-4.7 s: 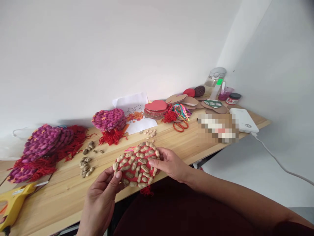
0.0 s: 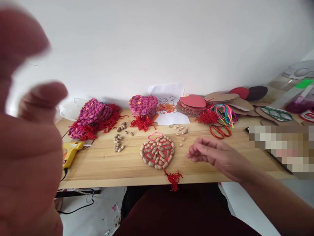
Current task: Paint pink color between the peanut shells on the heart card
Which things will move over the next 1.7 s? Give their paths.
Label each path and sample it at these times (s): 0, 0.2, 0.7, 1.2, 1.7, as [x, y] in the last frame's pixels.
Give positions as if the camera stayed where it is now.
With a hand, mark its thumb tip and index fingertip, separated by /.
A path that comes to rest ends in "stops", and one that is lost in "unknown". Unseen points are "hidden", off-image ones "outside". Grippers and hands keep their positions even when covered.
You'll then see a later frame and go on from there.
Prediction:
right hand: [199, 147]/[198, 153] [185, 146]/[186, 151] [185, 124]/[187, 127] [177, 126]/[179, 129] [170, 144]/[172, 142]

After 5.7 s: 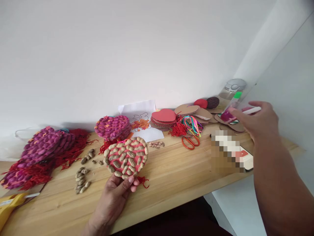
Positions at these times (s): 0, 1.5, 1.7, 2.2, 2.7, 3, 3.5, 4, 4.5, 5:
red heart card with peanut shells and tassel: [126, 157] [126, 139] [121, 138] [122, 138] [101, 157] [100, 163] [107, 162] [109, 162] stops
clear cup of pink paint: [230, 115] [168, 144] [167, 143] [162, 148] [135, 156] [128, 160] stops
white paint brush: [247, 111] [171, 144] [169, 145] [168, 149] [142, 155] [142, 156] [142, 156] [142, 150] [147, 149] [145, 149]
left hand: [134, 177]/[132, 175] [134, 152]/[132, 151] [130, 151]/[129, 151] [131, 152]/[128, 151] [114, 171]/[111, 168] [112, 179]/[109, 175] [116, 177]/[114, 173] stops
right hand: [230, 109]/[250, 104] [171, 148]/[177, 129] [175, 150]/[179, 134] [162, 152]/[164, 134] [142, 162]/[143, 140] [157, 151]/[156, 145] [149, 145]/[149, 140] [141, 151]/[138, 154] [143, 149]/[144, 151] [140, 150]/[141, 153]

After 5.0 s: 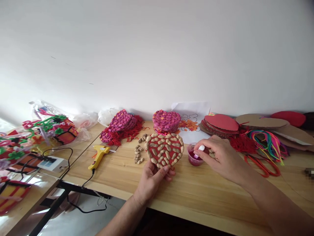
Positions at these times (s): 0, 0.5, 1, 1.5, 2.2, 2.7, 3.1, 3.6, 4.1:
red heart card with peanut shells and tassel: [164, 149] [165, 150] [167, 151] [169, 148] [169, 148] [170, 150] stops
white paint brush: [199, 151] [200, 151] [208, 146] [207, 148] [211, 146] [200, 148] [200, 150] [199, 151] [202, 149]
left hand: [169, 165]/[166, 162] [170, 166]/[166, 162] [170, 166]/[168, 166] [173, 163]/[170, 163] [175, 162]/[171, 163] [174, 165]/[172, 165] stops
right hand: [196, 150]/[196, 153] [197, 148]/[198, 150] [207, 144]/[206, 146] [208, 145]/[207, 146] [215, 150]/[211, 143] [200, 151]/[198, 145] [203, 152]/[199, 147] stops

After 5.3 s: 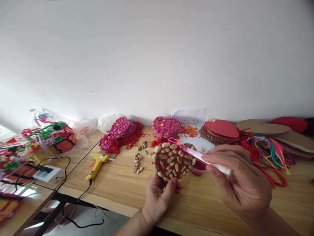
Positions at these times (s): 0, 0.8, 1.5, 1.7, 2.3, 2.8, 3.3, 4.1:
white paint brush: [205, 160] [211, 157] [207, 159] [205, 160] [211, 158] [213, 158] [209, 159] [202, 160]

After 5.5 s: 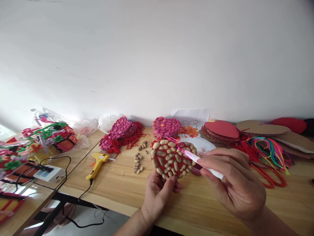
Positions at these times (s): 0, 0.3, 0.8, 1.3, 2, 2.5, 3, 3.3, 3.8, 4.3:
white paint brush: [202, 163] [201, 162] [203, 160] [207, 157] [206, 156] [207, 156] [205, 155] [203, 159] stops
right hand: [206, 165]/[203, 163] [206, 164]/[203, 162] [209, 161]/[205, 159] [208, 160]/[205, 157] [209, 159]/[207, 156] [209, 158]/[207, 155] [208, 158]/[206, 155] [207, 161]/[204, 158] stops

